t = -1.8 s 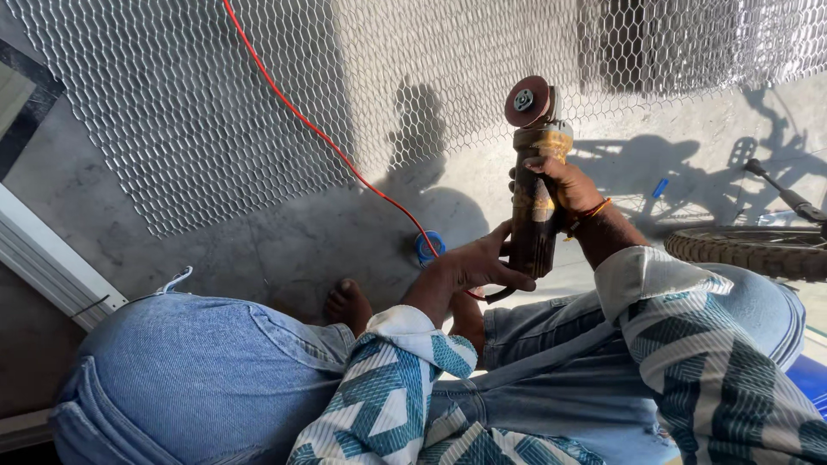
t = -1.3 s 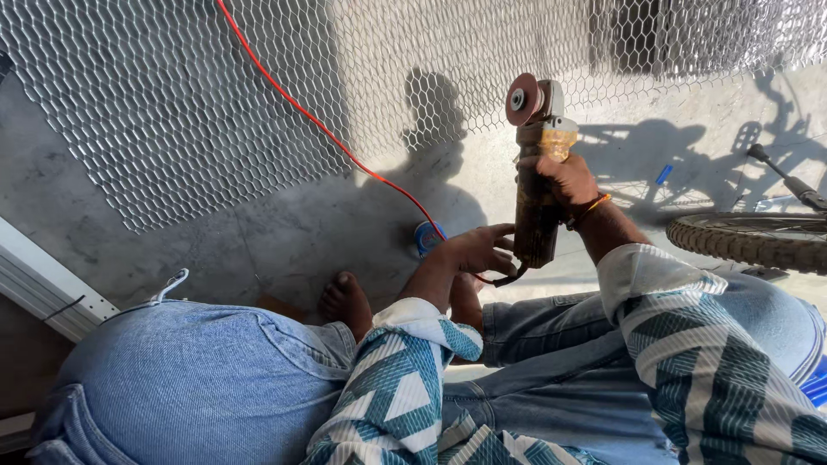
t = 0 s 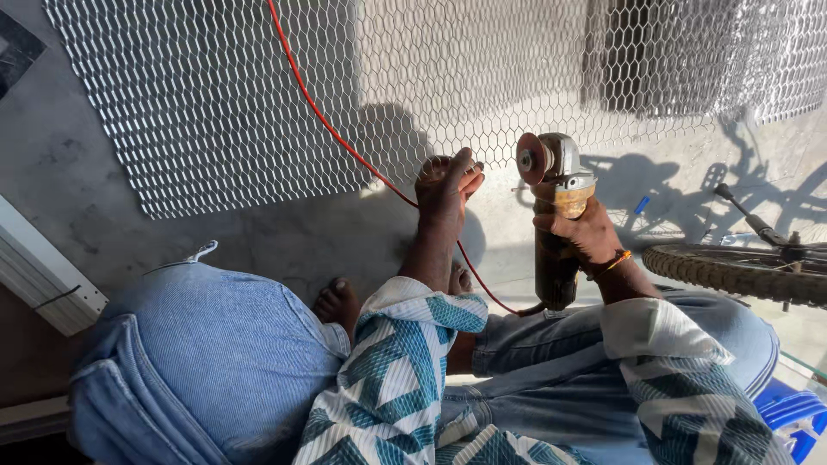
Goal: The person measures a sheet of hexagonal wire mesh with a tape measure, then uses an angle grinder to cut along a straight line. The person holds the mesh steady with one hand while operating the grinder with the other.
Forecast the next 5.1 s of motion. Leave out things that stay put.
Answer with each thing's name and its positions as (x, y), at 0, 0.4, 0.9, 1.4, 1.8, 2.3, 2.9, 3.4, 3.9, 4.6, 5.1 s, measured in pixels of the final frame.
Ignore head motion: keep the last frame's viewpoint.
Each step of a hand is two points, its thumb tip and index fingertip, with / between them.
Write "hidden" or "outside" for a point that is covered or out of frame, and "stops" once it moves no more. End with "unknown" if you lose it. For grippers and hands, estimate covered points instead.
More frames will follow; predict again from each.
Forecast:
yellow and black angle grinder: (558, 217) (588, 240) (580, 224) (573, 224) (571, 224) (566, 224) (554, 217) (545, 209) (564, 206) (569, 179) (566, 177)
hexagonal wire mesh sheet: (420, 84) (479, 44) (479, 42) (463, 53) (453, 61) (447, 59) (433, 48) (422, 40) stops
left hand: (473, 126)/(457, 138) (473, 141)/(470, 142) (461, 135)/(458, 133) (465, 138)/(464, 138) (470, 144)/(472, 143) (468, 142)/(469, 140) (458, 137)/(459, 134) stops
right hand: (542, 223)/(545, 193) (571, 249)/(566, 226) (557, 234)/(556, 213) (552, 233)/(554, 210) (552, 233)/(554, 211) (547, 233)/(548, 215) (534, 222)/(536, 208) (525, 213)/(531, 201) (547, 214)/(545, 199) (553, 169)/(563, 131) (550, 168)/(557, 131)

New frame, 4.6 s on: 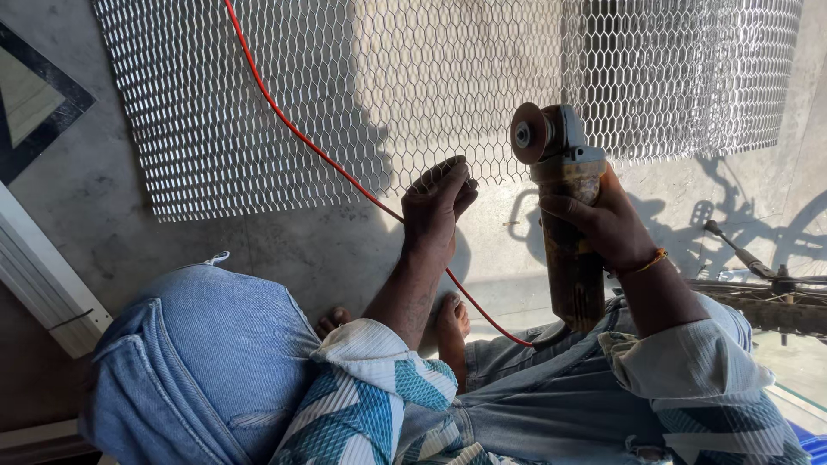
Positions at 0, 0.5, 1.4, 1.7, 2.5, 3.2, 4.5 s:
yellow and black angle grinder: (567, 211) (565, 209) (563, 205) (561, 204) (561, 177) (556, 167) (549, 174)
hexagonal wire mesh sheet: (437, 90) (435, 93) (435, 90) (433, 88) (431, 84) (429, 80) (421, 84)
right hand: (553, 201)/(561, 169) (550, 200)/(556, 169) (547, 197)/(554, 165) (544, 196)/(552, 165) (544, 169)/(547, 148) (539, 157)/(540, 142) (529, 163)/(532, 142)

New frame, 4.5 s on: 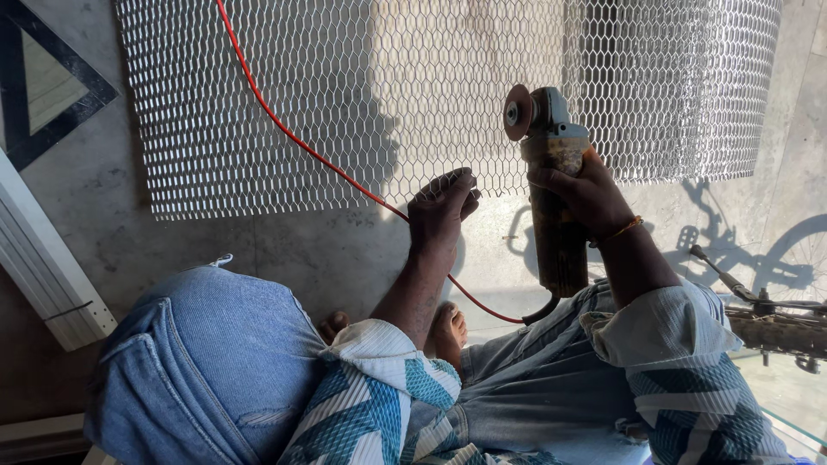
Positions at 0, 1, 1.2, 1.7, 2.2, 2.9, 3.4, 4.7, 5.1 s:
yellow and black angle grinder: (554, 186) (559, 144) (555, 149) (552, 151) (552, 154) (551, 160) (563, 133) (552, 123) (552, 126)
right hand: (536, 175)/(538, 156) (527, 125)/(532, 103) (527, 134)/(534, 113) (517, 132)/(521, 111) (507, 131)/(514, 108) (519, 149)/(526, 125) (536, 121)/(540, 101) (521, 105)/(526, 85) (512, 104)/(517, 83)

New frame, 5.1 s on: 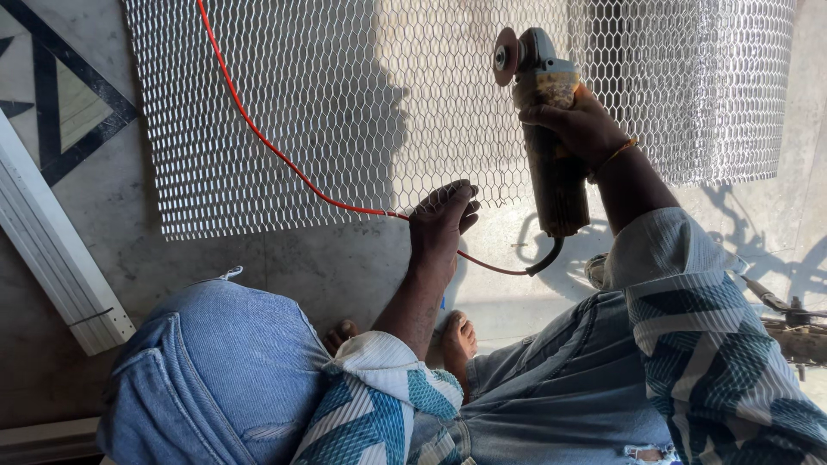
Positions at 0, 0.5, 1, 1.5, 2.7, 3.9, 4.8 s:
yellow and black angle grinder: (550, 127) (548, 131) (547, 139) (559, 97) (550, 97) (560, 101) (592, 156)
hexagonal wire mesh sheet: (450, 103) (450, 103) (449, 104) (458, 98) (456, 96) (459, 94) (470, 85)
left hand: (469, 182)/(472, 175) (468, 181)/(470, 175) (467, 183)/(469, 177) (470, 189)/(471, 181) (472, 184)/(473, 176) (475, 185)/(475, 178) (414, 289)/(411, 293)
right hand: (509, 106)/(514, 85) (503, 111)/(511, 91) (500, 117)/(508, 91) (506, 63)/(513, 48) (490, 68)/(496, 52) (523, 73)/(523, 67) (609, 129)/(575, 120)

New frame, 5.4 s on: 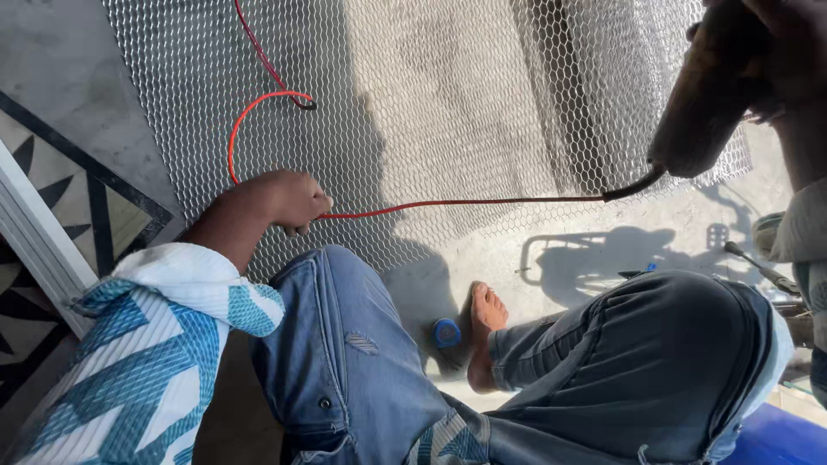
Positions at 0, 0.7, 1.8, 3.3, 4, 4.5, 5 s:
yellow and black angle grinder: (724, 71) (564, 109) (478, 163) (481, 163) (474, 157) stops
hexagonal wire mesh sheet: (433, 123) (433, 123) (408, 165) (388, 177) stops
red power cord: (317, 216) (285, 255) (307, 224) stops
left hand: (331, 197)/(315, 212) (303, 236)/(284, 212) (337, 178)/(290, 133) (324, 171)/(281, 126) (324, 168)/(281, 124) (319, 162)/(277, 122) (317, 161)/(276, 119)
right hand: (704, 12)/outside (547, 121)/(537, 86) (452, 161)/(467, 135) (460, 164)/(486, 141) (450, 157)/(479, 133) stops

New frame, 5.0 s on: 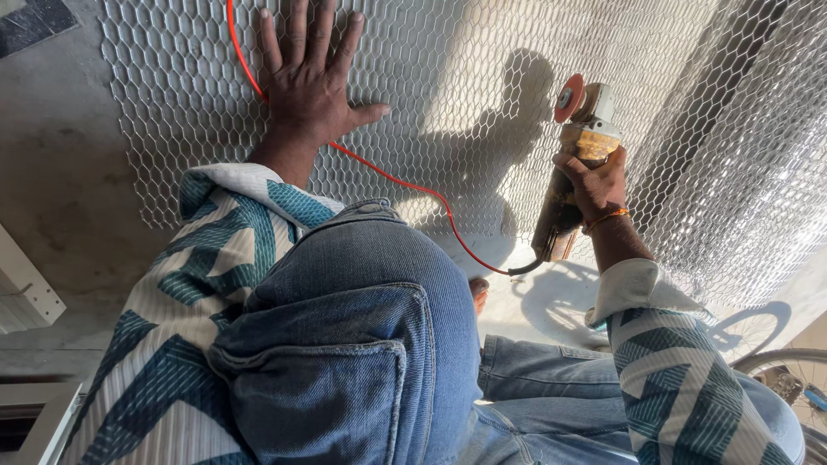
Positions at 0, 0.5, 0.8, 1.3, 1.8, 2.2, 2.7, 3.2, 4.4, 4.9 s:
yellow and black angle grinder: (576, 168) (572, 172) (571, 173) (578, 168) (579, 166) (581, 160) (585, 154) (587, 150) (592, 140) (603, 130)
hexagonal wire mesh sheet: (461, 127) (460, 128) (460, 126) (469, 116) (473, 111) (475, 110) (479, 109) (489, 103) (513, 77) (497, 98)
right hand: (555, 155)/(596, 140) (550, 160)/(592, 146) (546, 160)/(591, 149) (555, 156)/(597, 140) (557, 152)/(598, 140) (558, 146)/(603, 133) (561, 140)/(606, 130) (565, 133)/(609, 126) (569, 120)/(623, 105) (583, 104)/(621, 90)

